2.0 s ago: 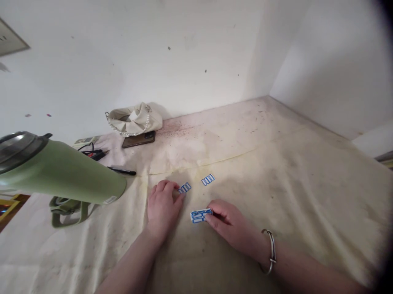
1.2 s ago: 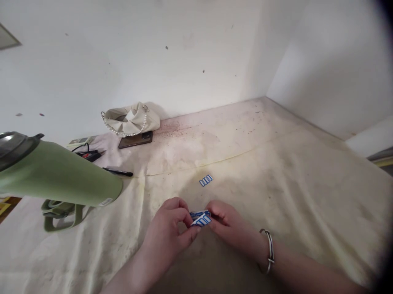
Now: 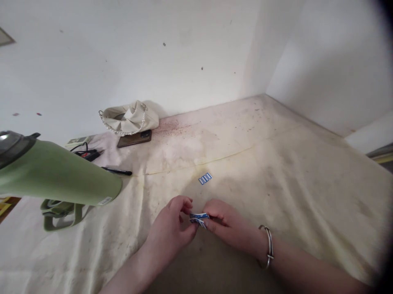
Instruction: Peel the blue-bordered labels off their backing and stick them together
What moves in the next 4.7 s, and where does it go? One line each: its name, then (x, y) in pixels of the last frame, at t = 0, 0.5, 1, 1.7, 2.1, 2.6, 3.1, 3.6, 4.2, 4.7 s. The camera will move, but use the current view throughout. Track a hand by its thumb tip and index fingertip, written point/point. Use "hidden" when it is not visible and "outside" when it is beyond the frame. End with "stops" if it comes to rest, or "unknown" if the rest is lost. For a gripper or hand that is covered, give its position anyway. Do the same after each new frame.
stack of blue-bordered label sheets: (200, 218) (198, 218) (200, 215) (198, 214) (192, 208) (196, 213) (199, 208) (188, 199) (180, 194) (183, 153)
blue-bordered label sheet: (205, 178) (205, 178) (205, 178) (205, 178) (205, 178) (205, 178) (205, 178) (204, 179) (203, 167) (192, 150)
left hand: (192, 223)/(193, 214) (195, 225)/(197, 222) (199, 214)/(198, 211) (194, 214)/(197, 215) (188, 210)/(191, 211) (198, 217)/(200, 212) (197, 211)/(195, 212) (189, 202)/(184, 204) (182, 192)/(179, 195) (188, 161)/(185, 151)
right hand: (202, 220)/(209, 230) (201, 221)/(207, 228) (203, 214)/(210, 227) (204, 217)/(204, 217) (208, 212)/(204, 205) (200, 224)/(201, 219) (204, 210)/(207, 216) (211, 180)/(211, 173) (203, 167)/(204, 175) (188, 157)/(202, 172)

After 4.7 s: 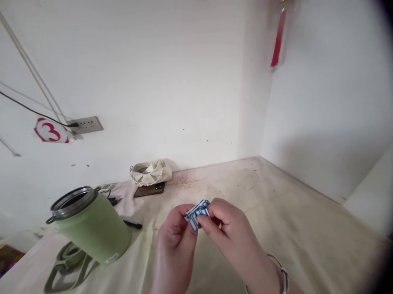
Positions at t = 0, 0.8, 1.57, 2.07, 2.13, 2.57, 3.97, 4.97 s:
stack of blue-bordered label sheets: (196, 213) (199, 223) (198, 226) (198, 223) (198, 221) (200, 221) (194, 227) (200, 226)
left hand: (199, 219)/(198, 211) (200, 233)/(203, 224) (200, 232)/(203, 230) (197, 229)/(196, 229) (197, 229)/(196, 227) unknown
right hand: (200, 216)/(208, 229) (202, 223)/(215, 239) (195, 239)/(192, 212) (200, 221)/(205, 235) (200, 219)/(206, 234) (202, 217)/(203, 228) (194, 219)/(192, 229) (200, 210)/(189, 215)

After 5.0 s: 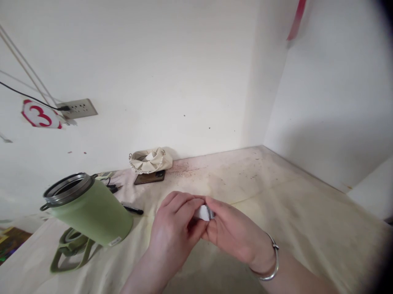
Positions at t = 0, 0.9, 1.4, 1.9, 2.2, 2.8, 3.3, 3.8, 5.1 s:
stack of blue-bordered label sheets: (204, 213) (199, 207) (199, 210) (199, 202) (201, 204) (201, 213) (197, 211) (200, 210) (202, 213)
left hand: (202, 217)/(208, 205) (196, 210)/(202, 208) (198, 214)/(198, 227) (195, 207)/(197, 213) (196, 209)/(199, 211) (206, 220)/(207, 206) (202, 216)/(204, 204) (196, 211)/(203, 204) (205, 217)/(208, 202)
right hand: (204, 197)/(193, 203) (209, 190)/(191, 200) (200, 214)/(196, 213) (203, 200)/(203, 210) (200, 206)/(201, 213) (201, 209)/(200, 218) (198, 207)/(191, 213) (202, 203)/(191, 203) (199, 210)/(192, 200)

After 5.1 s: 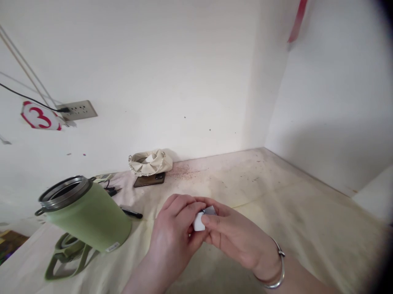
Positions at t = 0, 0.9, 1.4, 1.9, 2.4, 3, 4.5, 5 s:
stack of blue-bordered label sheets: (203, 219) (210, 203) (197, 220) (197, 217) (201, 217) (204, 224) (198, 215) (202, 212)
left hand: (207, 224)/(209, 207) (187, 200)/(186, 184) (186, 204)/(197, 200) (182, 200)/(196, 198) (176, 200)/(195, 192) (175, 205)/(192, 188) unknown
right hand: (200, 217)/(193, 206) (223, 185)/(207, 189) (218, 205)/(197, 195) (226, 192)/(215, 184) (206, 203)/(197, 201) (201, 207)/(196, 207) (207, 203)/(199, 204) (212, 196)/(205, 198)

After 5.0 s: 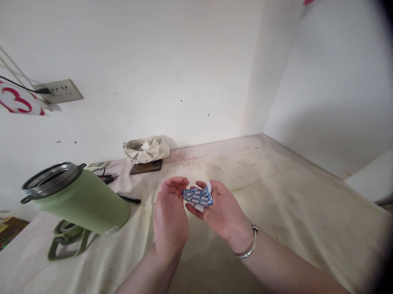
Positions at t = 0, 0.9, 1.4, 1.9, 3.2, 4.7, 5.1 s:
stack of blue-bordered label sheets: (198, 197) (213, 185) (203, 223) (194, 227) (199, 218) (203, 240) (203, 240)
white-backed label sheet: hidden hidden hidden hidden hidden (201, 204) (205, 220)
left hand: (165, 185)/(179, 183) (164, 182)/(174, 181) (164, 179)/(171, 180) (161, 177)/(166, 180) (180, 182)/(193, 181) (188, 197)/(191, 189) (192, 199)/(195, 193)
right hand: (209, 181)/(202, 183) (222, 174)/(210, 172) (199, 198)/(190, 195) (201, 238)/(193, 223) (224, 166)/(212, 167) (203, 205)/(201, 206) (205, 220)/(207, 220)

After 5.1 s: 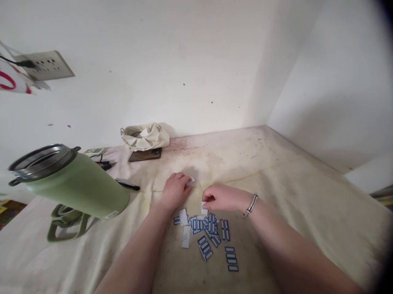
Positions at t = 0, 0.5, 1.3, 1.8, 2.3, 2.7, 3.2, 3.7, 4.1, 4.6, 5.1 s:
blue-bordered label sheet: (190, 180) (191, 181) (191, 178) (198, 184) (194, 179) (191, 176) (191, 177) (191, 177) (191, 177) (197, 179) (202, 179)
blue-bordered label sheet: hidden hidden hidden hidden (197, 224) (197, 223) (197, 213) (205, 189) (206, 192) (203, 178) (207, 174)
left hand: (192, 187)/(195, 182) (193, 188)/(196, 178) (189, 181)/(192, 175) (199, 182)/(199, 177) (195, 178)/(193, 182) (192, 176)/(189, 179) (192, 176)/(189, 179) (192, 175)/(189, 179) (192, 175)/(189, 179) (200, 178)/(198, 180) (198, 176)/(205, 175)
right hand: (205, 208)/(207, 208) (205, 193)/(206, 194) (201, 189)/(200, 183) (200, 182)/(202, 189) (202, 187)/(202, 192) (204, 224)/(201, 218) (206, 211)/(203, 213) (209, 189)/(203, 190) (208, 189)/(201, 190) (205, 179)/(209, 182) (205, 176)/(215, 182)

